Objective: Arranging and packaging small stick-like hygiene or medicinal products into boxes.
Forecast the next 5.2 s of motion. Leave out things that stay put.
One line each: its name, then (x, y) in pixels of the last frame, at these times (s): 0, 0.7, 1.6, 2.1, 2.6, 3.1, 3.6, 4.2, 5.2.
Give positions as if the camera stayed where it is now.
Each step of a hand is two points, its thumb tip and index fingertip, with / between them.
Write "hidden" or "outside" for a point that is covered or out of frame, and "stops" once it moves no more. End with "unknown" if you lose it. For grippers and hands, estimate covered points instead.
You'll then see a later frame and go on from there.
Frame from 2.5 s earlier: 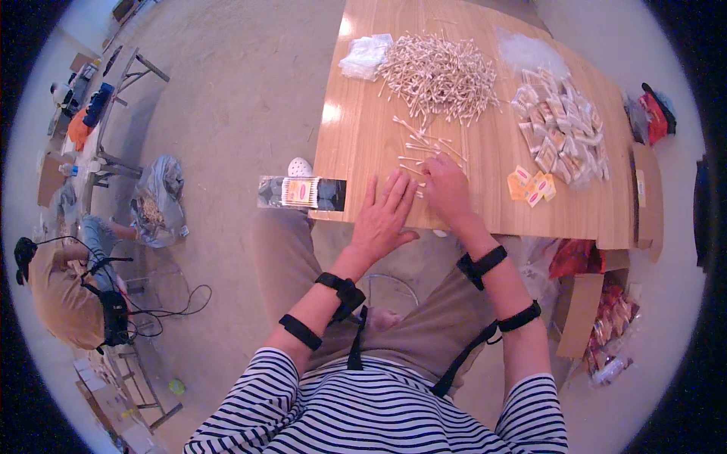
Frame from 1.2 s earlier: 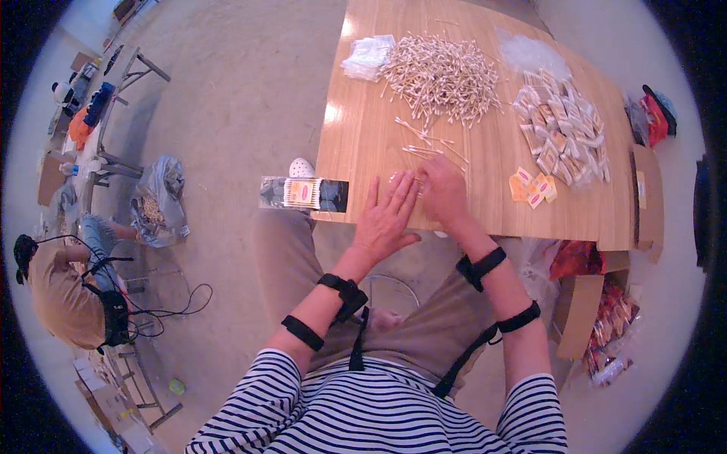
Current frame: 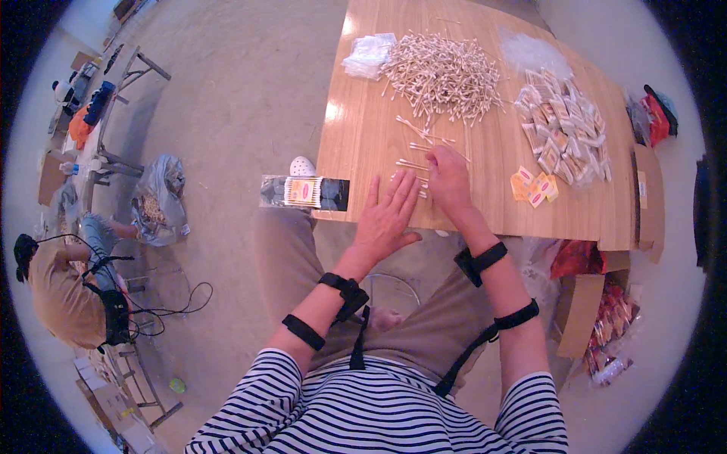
right hand: (432, 161)/(431, 156) (423, 172)/(423, 169) (426, 176)/(428, 171) (422, 175)/(423, 170) (459, 175)/(459, 172) (457, 161)/(461, 158) (425, 169)/(425, 164) (437, 155)/(438, 153) (420, 166)/(424, 162)

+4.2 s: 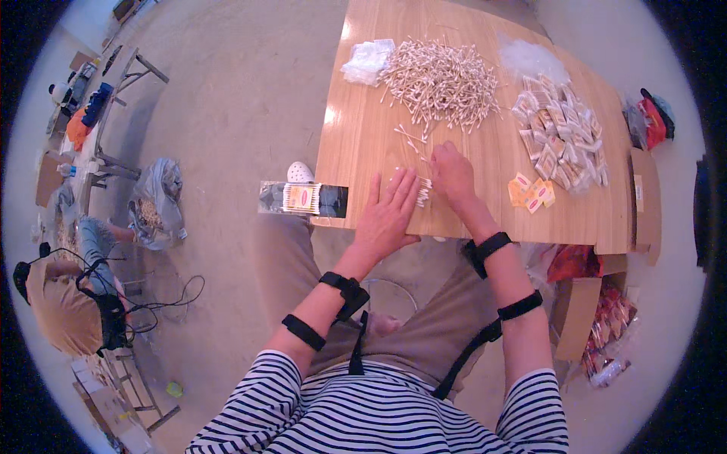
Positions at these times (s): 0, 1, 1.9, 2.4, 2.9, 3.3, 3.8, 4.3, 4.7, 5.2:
row of cotton swabs: hidden (415, 189) (418, 186) (417, 188) (404, 200) (387, 198) (385, 200) (380, 196) stops
right hand: (435, 161)/(437, 159) (419, 172)/(422, 168) (433, 172)/(431, 166) (429, 178)/(428, 169) (405, 239)/(414, 184) (397, 230)/(402, 182) (385, 234)/(393, 183) (381, 229)/(392, 180) stops

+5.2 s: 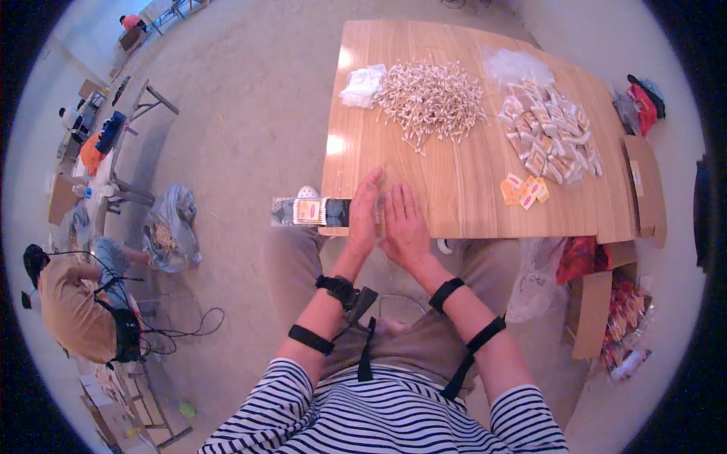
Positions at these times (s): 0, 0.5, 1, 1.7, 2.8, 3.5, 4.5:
left hand: (374, 188)/(379, 173) (382, 243)/(380, 197) (381, 242)/(378, 198) (375, 262)/(373, 224) (381, 254)/(373, 216) (378, 252)/(372, 214) (376, 247)/(371, 210)

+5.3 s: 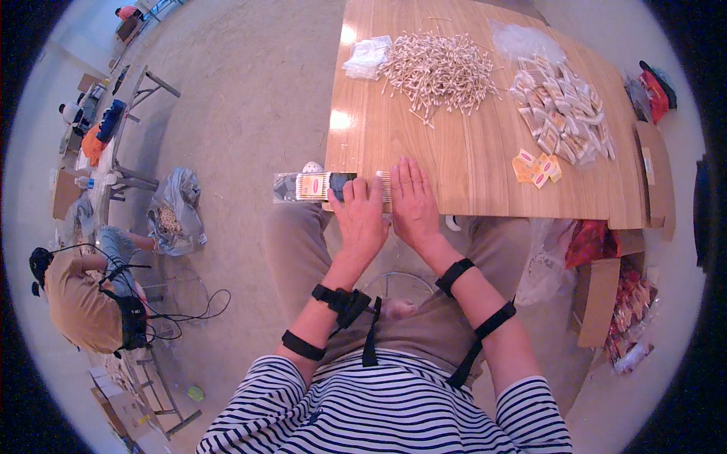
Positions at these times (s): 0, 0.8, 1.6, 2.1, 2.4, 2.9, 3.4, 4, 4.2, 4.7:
row of cotton swabs: (385, 186) (385, 188) (383, 190) (382, 192) (379, 194) (385, 197) hidden hidden hidden (399, 192)
small bunch of cotton swabs: hidden hidden (383, 172) (377, 159) (396, 142) (421, 122) stops
left hand: (383, 221)/(378, 179) (382, 222)/(378, 178) (371, 171)/(373, 170) (349, 162)/(353, 157) (372, 140)/(375, 135) (388, 171)/(395, 154) (387, 217)/(385, 178) (391, 215)/(391, 178) (392, 216)/(389, 180) (324, 210)/(325, 214)
right hand: (401, 201)/(397, 167) (400, 201)/(398, 167) (396, 197)/(395, 169) (394, 197)/(396, 170) (393, 201)/(394, 171) (395, 200)/(395, 172) (393, 205)/(395, 171) (402, 212)/(401, 177) (403, 210)/(403, 176) (402, 227)/(407, 176)

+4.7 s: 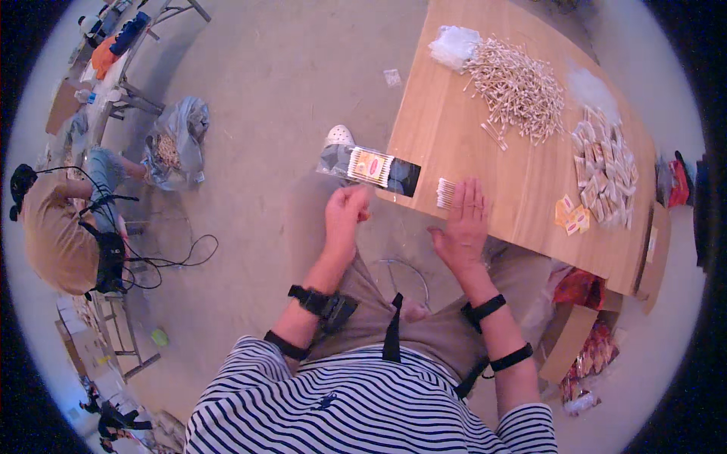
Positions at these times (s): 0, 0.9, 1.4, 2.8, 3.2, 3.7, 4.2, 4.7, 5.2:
row of cotton swabs: (446, 194) (401, 178) (391, 174) (401, 176) (389, 171) (385, 172) hidden hidden hidden
left hand: (367, 191)/(363, 194) (363, 155)/(364, 153) (363, 152)/(364, 153) (364, 151)/(362, 151) (366, 153)/(364, 152) (365, 152)/(365, 153) (347, 149)/(353, 148) (342, 145)/(343, 141) (337, 144)/(341, 141)
right hand: (436, 229)/(461, 182) (386, 217)/(413, 165) (374, 207)/(404, 157) (384, 210)/(423, 159) (375, 203)/(404, 154) (384, 204)/(411, 159) (375, 207)/(403, 155) stops

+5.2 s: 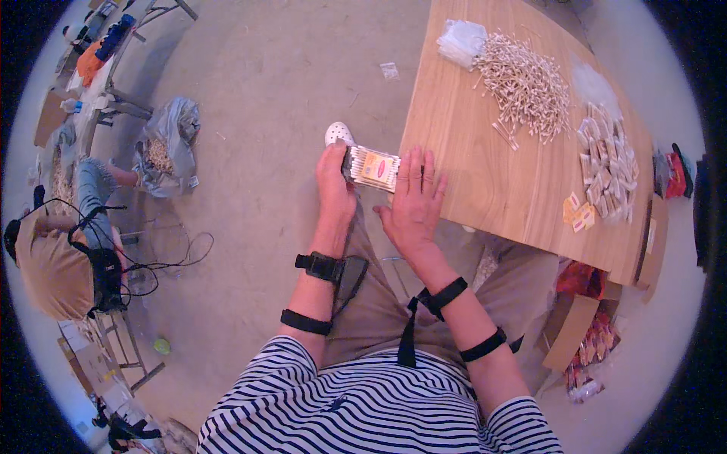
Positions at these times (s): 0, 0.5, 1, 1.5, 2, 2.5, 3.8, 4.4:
left hand: (343, 146)/(346, 143) (349, 144)/(349, 144) (347, 146)/(352, 146) (346, 142)/(348, 143) (349, 140)/(353, 147) (349, 142)/(354, 150) (349, 143)/(351, 148) (321, 149)/(317, 148)

